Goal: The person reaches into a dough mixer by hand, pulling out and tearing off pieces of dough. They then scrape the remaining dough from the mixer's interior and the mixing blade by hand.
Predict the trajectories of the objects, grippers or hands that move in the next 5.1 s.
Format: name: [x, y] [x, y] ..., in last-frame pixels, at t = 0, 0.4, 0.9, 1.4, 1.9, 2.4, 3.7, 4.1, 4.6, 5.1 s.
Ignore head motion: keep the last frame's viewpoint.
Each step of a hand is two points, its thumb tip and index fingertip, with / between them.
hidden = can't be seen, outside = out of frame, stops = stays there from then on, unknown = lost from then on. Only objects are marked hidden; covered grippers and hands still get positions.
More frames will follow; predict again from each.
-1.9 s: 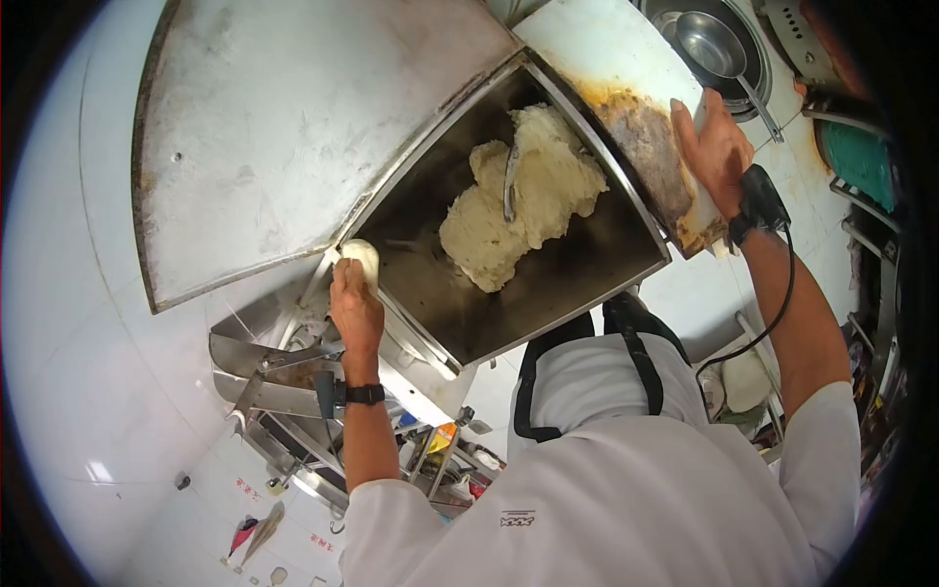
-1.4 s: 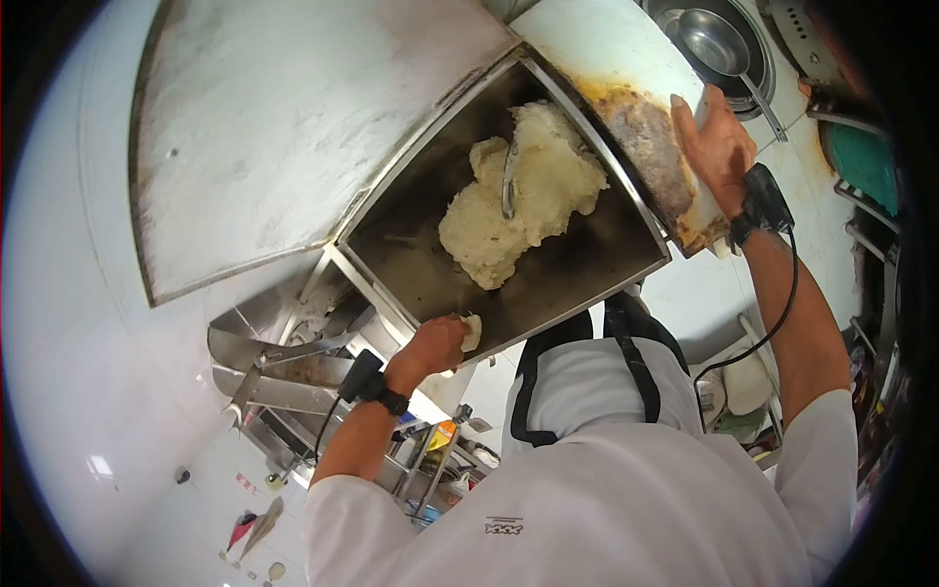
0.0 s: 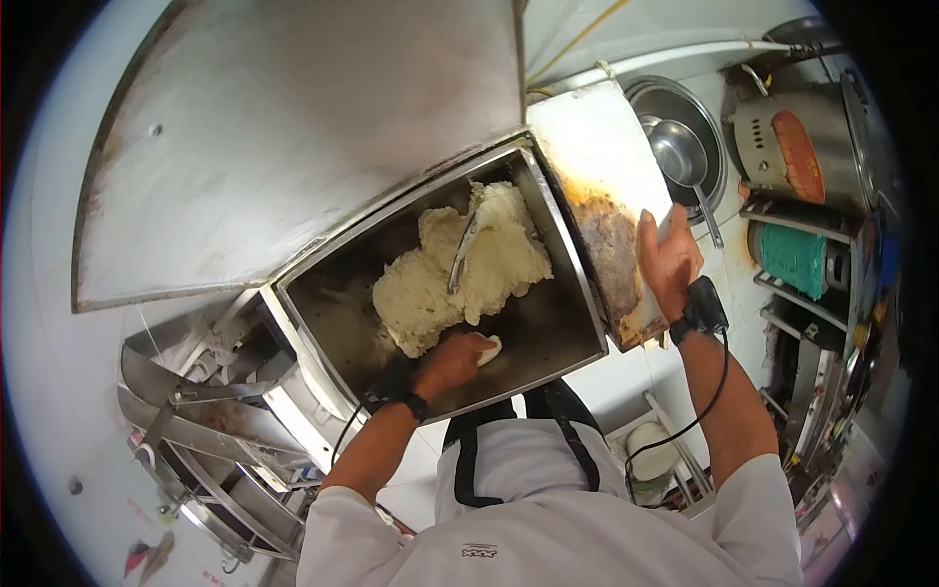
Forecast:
small lump of dough: [487, 349] [490, 351] [509, 180] [523, 209] [536, 238] [520, 198] hidden [509, 341] [324, 283] [325, 288]
left hand: [485, 355]/[502, 340] [476, 360]/[494, 347] [519, 190]/[512, 172] [517, 188]/[516, 180] [531, 225]/[526, 214] [519, 193]/[518, 188] [552, 300]/[549, 298] [499, 357]/[499, 344] [343, 284]/[337, 279] [362, 250]/[363, 247]

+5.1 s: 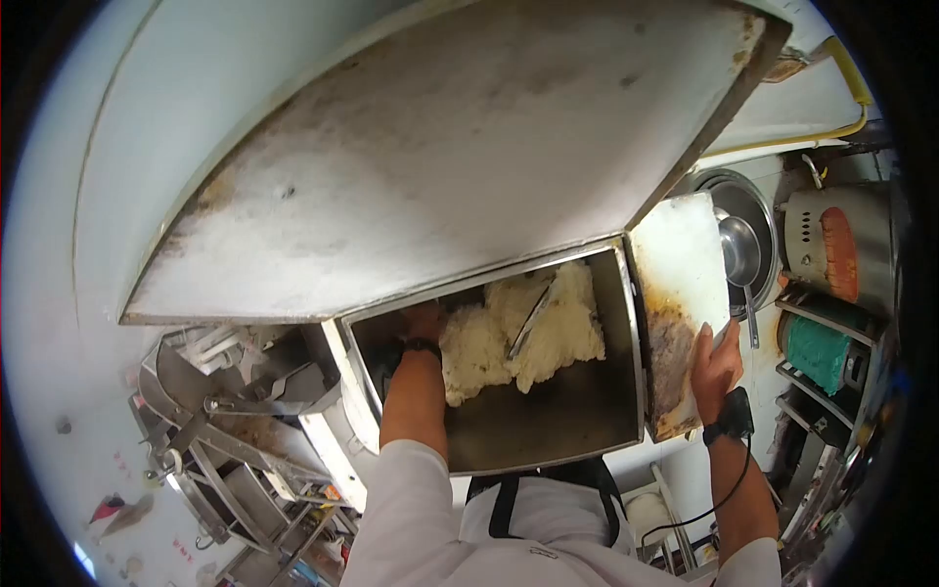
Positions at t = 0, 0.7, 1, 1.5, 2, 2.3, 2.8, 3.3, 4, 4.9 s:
small lump of dough: [388, 331] [391, 341] [452, 398] [565, 391] hidden hidden hidden hidden hidden hidden
left hand: [423, 292]/[424, 289] [391, 352]/[389, 337] [446, 420]/[449, 413] [555, 418]/[565, 394] [459, 400]/[457, 379] [414, 413]/[411, 397] [404, 408]/[406, 392] stops
right hand: [706, 329]/[727, 314] [705, 325]/[729, 314] [704, 328]/[728, 317] [705, 329]/[731, 315] [704, 327]/[730, 316] [712, 338]/[729, 320] [684, 418]/[693, 406] [697, 413]/[698, 407] [749, 360]/[757, 345] [712, 310]/[732, 298]

